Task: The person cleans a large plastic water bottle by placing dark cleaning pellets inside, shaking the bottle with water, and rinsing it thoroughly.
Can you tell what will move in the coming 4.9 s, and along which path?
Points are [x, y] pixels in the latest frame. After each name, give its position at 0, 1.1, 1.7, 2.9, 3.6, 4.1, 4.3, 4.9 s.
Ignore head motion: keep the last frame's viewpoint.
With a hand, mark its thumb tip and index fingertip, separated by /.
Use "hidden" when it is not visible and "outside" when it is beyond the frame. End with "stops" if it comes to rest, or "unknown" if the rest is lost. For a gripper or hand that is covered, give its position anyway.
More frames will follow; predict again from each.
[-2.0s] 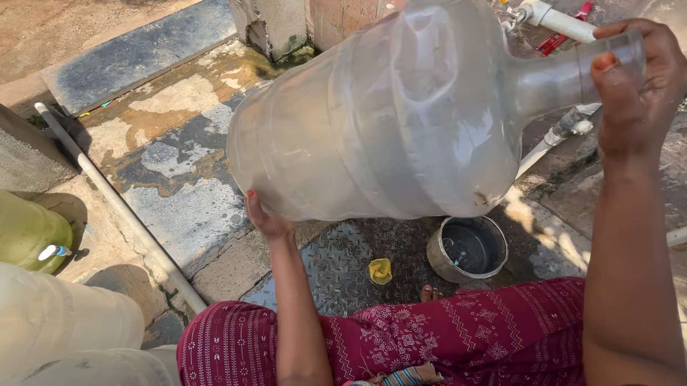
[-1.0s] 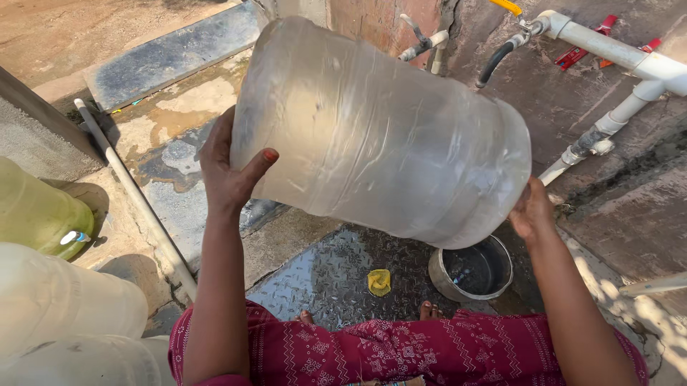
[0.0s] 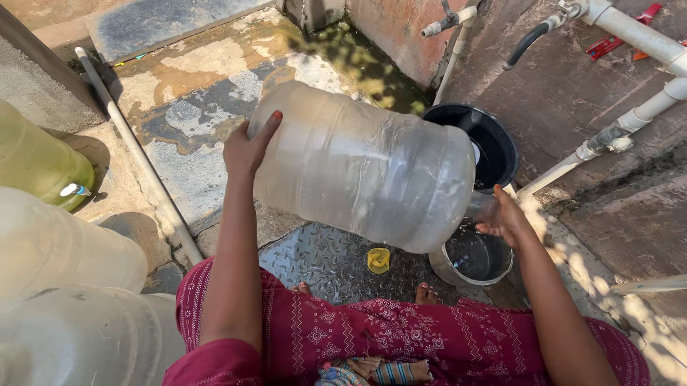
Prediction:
large clear plastic water bottle: [363, 168] [362, 212] [372, 126] [367, 222] [362, 158] [386, 87] [386, 117] [352, 134]
left hand: [278, 122]/[261, 135] [300, 151]/[267, 172] [284, 133]/[255, 110] [306, 161]/[271, 180] [281, 125]/[256, 131] [220, 135]/[213, 112] [274, 145]/[249, 118] [255, 102]/[230, 105]
right hand: [499, 192]/[478, 210] [483, 206]/[468, 222] [503, 176]/[487, 180] [484, 204]/[470, 225] [500, 186]/[480, 201] [590, 148]/[572, 140] [541, 166]/[526, 162] [517, 161]/[499, 166]

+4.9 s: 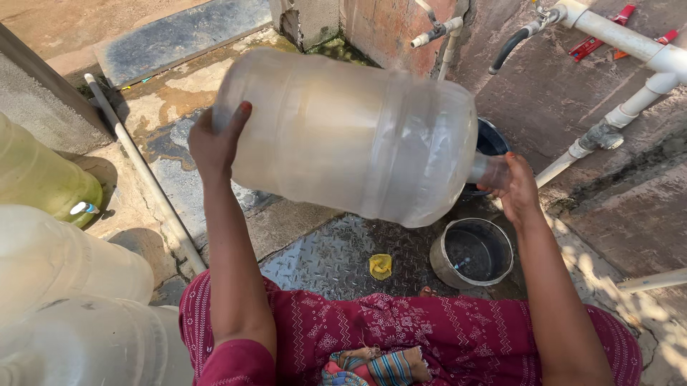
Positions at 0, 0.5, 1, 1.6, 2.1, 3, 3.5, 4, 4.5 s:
large clear plastic water bottle: [346, 137] [430, 55] [376, 45] [363, 10] [439, 36] [422, 35] [429, 62] [470, 76] [440, 64]
left hand: [251, 109]/[227, 113] [258, 80]/[260, 61] [336, 158]/[347, 146] [339, 151]/[353, 143] [357, 152]/[374, 146] [360, 164]/[377, 161] [406, 171]/[422, 175] [466, 176]/[501, 196] [503, 223]/[502, 202]
right hand: [507, 159]/[490, 165] [390, 172]/[405, 149] [338, 161]/[348, 145] [321, 138]/[343, 110] [367, 126]/[388, 106] [385, 108]/[395, 95] [392, 134]/[397, 123] [446, 128]/[446, 110] [435, 98]/[453, 70]

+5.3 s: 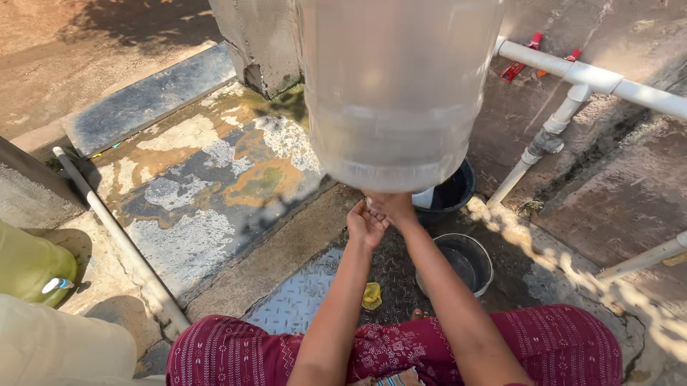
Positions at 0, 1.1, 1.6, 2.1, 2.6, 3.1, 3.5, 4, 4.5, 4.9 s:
large clear plastic water bottle: [397, 75] [389, 73] [301, 80] [345, 80] [361, 88] [345, 111] [246, 118] [456, 102] [255, 142] [441, 117]
left hand: [363, 191]/[378, 183] [354, 199]/[370, 196] [326, 190]/[340, 180] [323, 215]/[338, 208] [319, 219]/[340, 216] [287, 203]/[306, 190] [190, 180]/[234, 160] [241, 173]/[283, 150] [208, 177]/[243, 153] [221, 167]/[252, 146]
right hand: [364, 179]/[376, 160] [371, 176]/[383, 163] [327, 188]/[339, 173] [319, 194]/[331, 175] [321, 204]/[328, 190] [324, 228]/[332, 207] [357, 235]/[355, 202] [371, 231]/[374, 218] [363, 244]/[368, 225] [370, 225]/[378, 202]

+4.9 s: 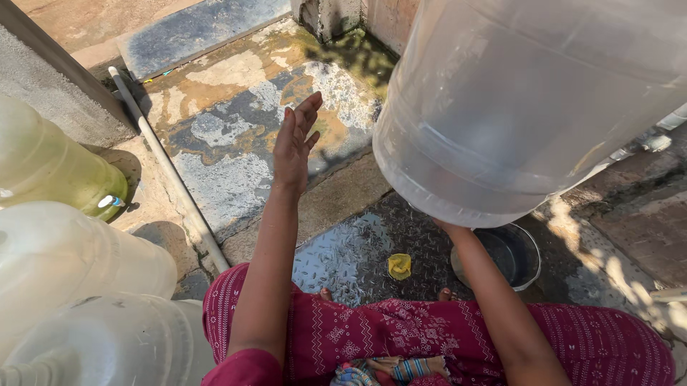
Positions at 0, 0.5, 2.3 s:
large clear plastic water bottle: [526, 91] [350, 70] outside
left hand: [284, 110]/[315, 93] [261, 121]/[290, 91] outside
right hand: [416, 198]/[429, 175] [392, 174]/[416, 147] outside

